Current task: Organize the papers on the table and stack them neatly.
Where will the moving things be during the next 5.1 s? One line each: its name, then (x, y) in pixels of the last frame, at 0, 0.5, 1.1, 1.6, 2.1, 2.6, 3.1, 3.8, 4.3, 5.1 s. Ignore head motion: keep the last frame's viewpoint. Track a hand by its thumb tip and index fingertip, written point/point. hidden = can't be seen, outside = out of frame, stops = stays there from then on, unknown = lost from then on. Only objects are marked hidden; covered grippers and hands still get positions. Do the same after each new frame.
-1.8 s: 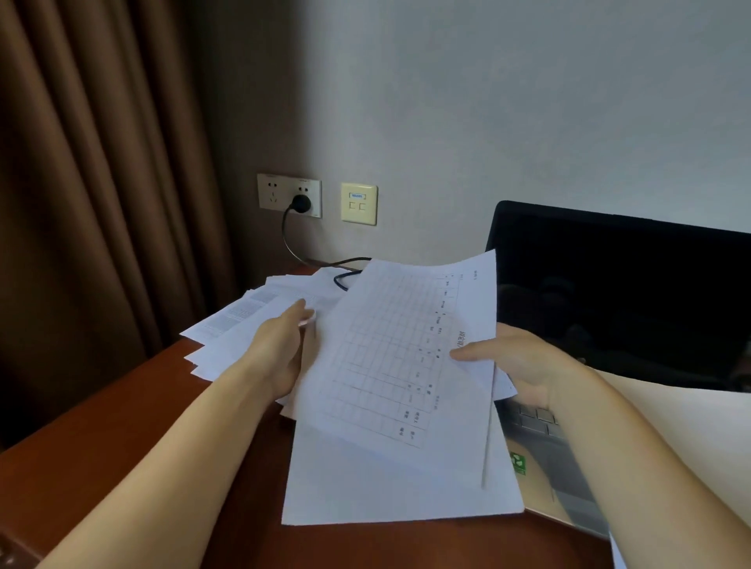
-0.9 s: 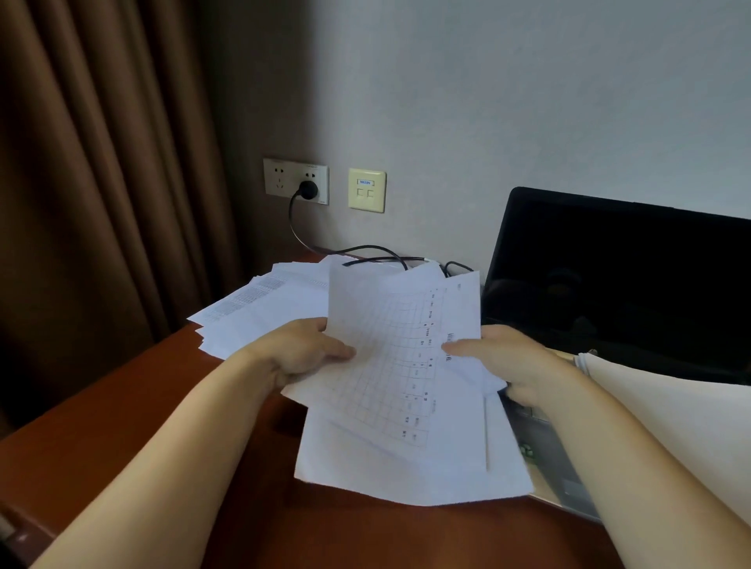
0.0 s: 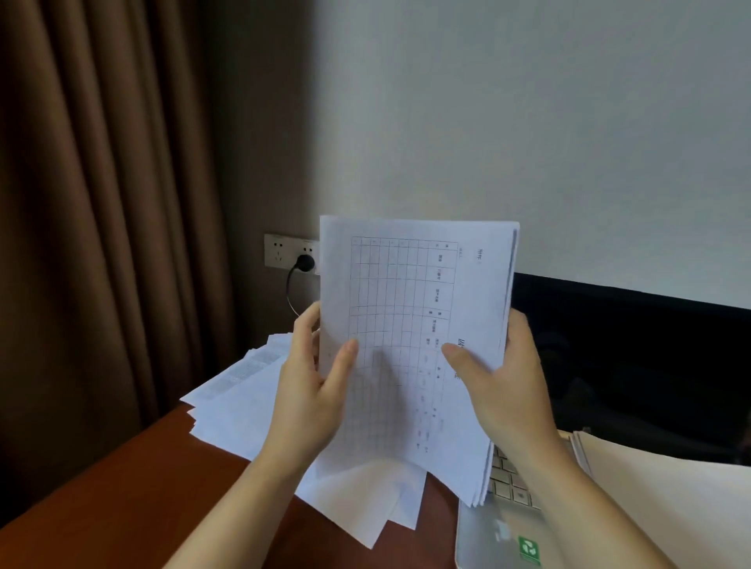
paper bundle with printed grid form: (408, 350) (405, 330) (389, 337) (554, 480) outside outside (656, 519) stops
paper bundle with blank top sheet: (244, 405) (244, 405) (244, 405) (244, 405) (244, 405) (244, 405) (244, 405) (244, 405) (308, 457) (299, 437)
left hand: (356, 345)/(332, 300) (341, 333)/(331, 306) (318, 336)/(321, 342) (472, 417)/(478, 443) (639, 532)/(625, 564) (637, 530)/(612, 541) (533, 450)/(491, 482) (339, 443)/(339, 406) (331, 485)/(342, 440) (317, 409)/(291, 409)
right hand: (448, 346)/(476, 304) (451, 348)/(481, 317) (437, 361)/(439, 335) (680, 480)/(658, 475) outside outside outside (325, 513)/(349, 440) (340, 477)/(362, 451) (425, 445)/(401, 418)

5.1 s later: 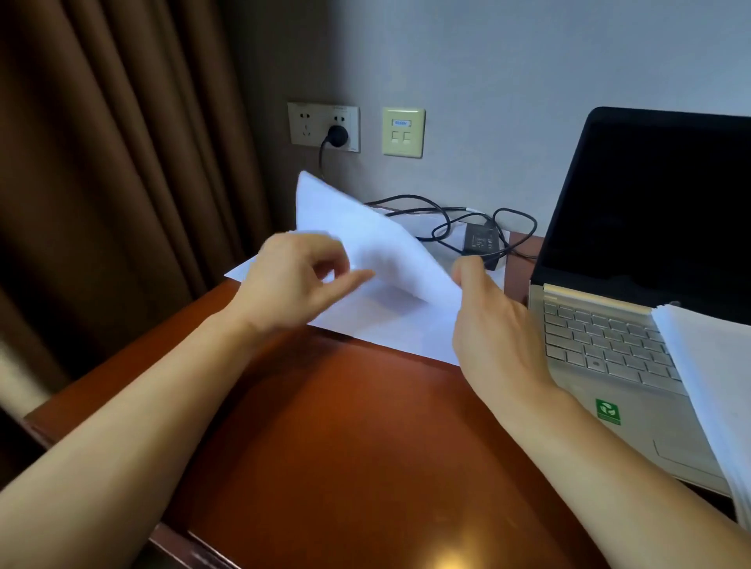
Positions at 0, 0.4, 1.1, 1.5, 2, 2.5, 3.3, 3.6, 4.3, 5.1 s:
paper bundle with blank top sheet: (381, 252) (392, 265) (397, 275) (388, 245) (423, 226) (460, 234) (513, 252) (535, 273) (527, 269) (469, 286)
left hand: (371, 274)/(342, 276) (381, 336)/(388, 313) (363, 264)/(364, 241) (388, 318)/(374, 311) (342, 269)/(325, 290) (340, 223)/(345, 237) (368, 318)/(364, 303) (348, 311)/(356, 311) (374, 220)/(374, 244) (391, 251)/(392, 260)
right hand: (491, 312)/(464, 286) (469, 333)/(432, 314) (443, 303)/(465, 328) (459, 299)/(472, 325) (488, 281)/(509, 311) (486, 287)/(494, 289) (565, 288)/(551, 281) (599, 316)/(590, 315) (604, 320)/(585, 313) (583, 298)/(561, 288)

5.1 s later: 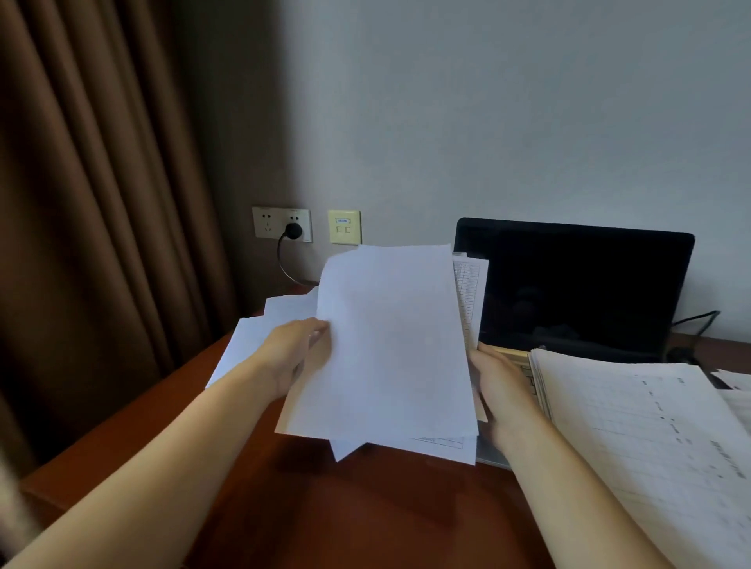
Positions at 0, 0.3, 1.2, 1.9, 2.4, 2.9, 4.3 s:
paper bundle with blank top sheet: (390, 346) (391, 359) (353, 285) (347, 296) (344, 301) (500, 377) (649, 474)
left hand: (325, 324)/(328, 330) (342, 333)/(342, 337) (305, 272)/(294, 231) (299, 301)/(281, 273) (298, 308)/(294, 290) (420, 331)/(425, 346) (547, 394)/(532, 398)
right hand: (453, 348)/(441, 342) (448, 358)/(438, 352) (408, 278)/(411, 258) (378, 304)/(404, 271) (399, 311)/(396, 295) (560, 358)/(549, 346) (718, 431)/(709, 421)

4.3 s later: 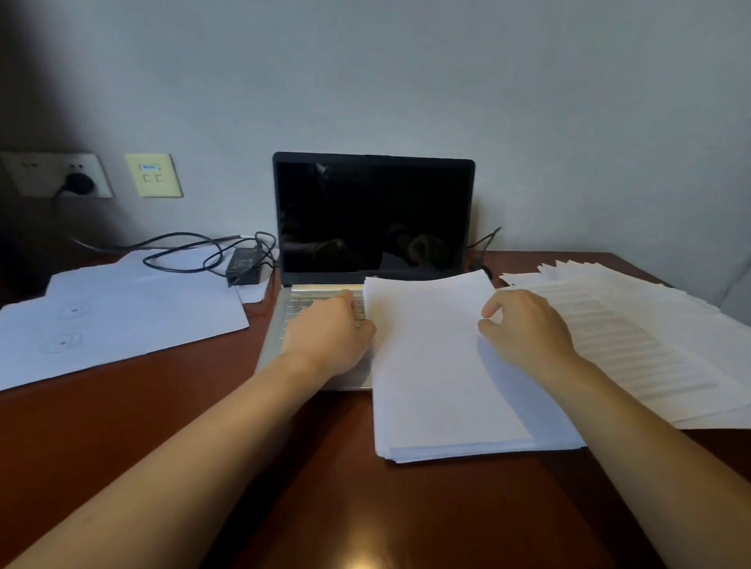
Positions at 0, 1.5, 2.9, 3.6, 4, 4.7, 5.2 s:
paper bundle with blank top sheet: (444, 364) (404, 319) stops
paper bundle with narrow printed table: (111, 323) (134, 317) (100, 298) (118, 315) (92, 294) (91, 300) (124, 261)
left hand: (366, 318)/(351, 324) (140, 349)/(126, 348) (120, 359)/(125, 362) (110, 350)/(121, 362) (110, 357)/(112, 339) (104, 333)/(109, 346) (134, 356)/(118, 366)
right hand: (489, 318)/(485, 312) (194, 313)/(201, 323) (183, 337)/(174, 335) (164, 337)/(171, 340) (188, 316)/(194, 329) (155, 326)/(168, 328) (198, 302)/(214, 320)

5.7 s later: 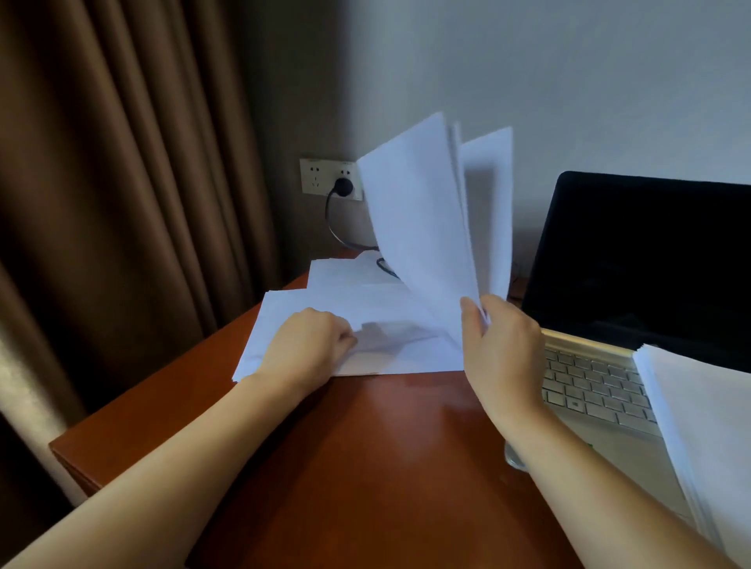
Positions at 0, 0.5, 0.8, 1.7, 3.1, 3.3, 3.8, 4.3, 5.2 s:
paper bundle with narrow printed table: (437, 229) (473, 243) (427, 251) (426, 342) (434, 244) (435, 240) (429, 245) (584, 355) outside
left hand: (351, 330)/(347, 340) (378, 233)/(366, 257) (380, 195)/(403, 211) (370, 315)/(365, 306) (375, 250)/(350, 213) (374, 255)/(361, 222) (373, 262)/(379, 256) (478, 304)/(490, 323) (703, 448)/(678, 457)
right hand: (467, 304)/(492, 335) (501, 279)/(493, 289) (485, 272)/(475, 264) (480, 304)/(485, 310) (482, 269)/(509, 236) (477, 266)/(505, 234) (484, 268)/(489, 245) (671, 346)/(664, 321) outside

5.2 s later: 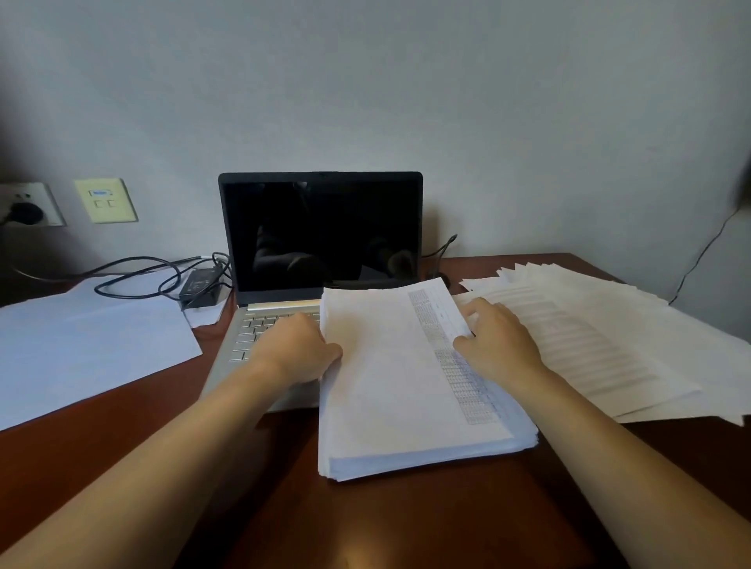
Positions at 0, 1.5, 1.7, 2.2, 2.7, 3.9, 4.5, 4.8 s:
paper bundle with narrow printed table: (408, 370) (299, 330) stops
loose white printed sheets: (82, 352) outside outside outside outside outside outside outside
left hand: (334, 349)/(316, 361) (58, 379)/(69, 381) (72, 383)/(76, 357) (52, 394)/(79, 387) (45, 398)/(86, 374) (72, 360)/(95, 365) (79, 382)/(86, 380) (61, 374)/(57, 389)
right hand: (461, 338)/(461, 313) (107, 359)/(123, 371) (102, 361)/(117, 370) (122, 347)/(114, 343) (134, 356)/(112, 366) (137, 354)/(141, 367) (133, 332)/(150, 337) (127, 332)/(140, 333)

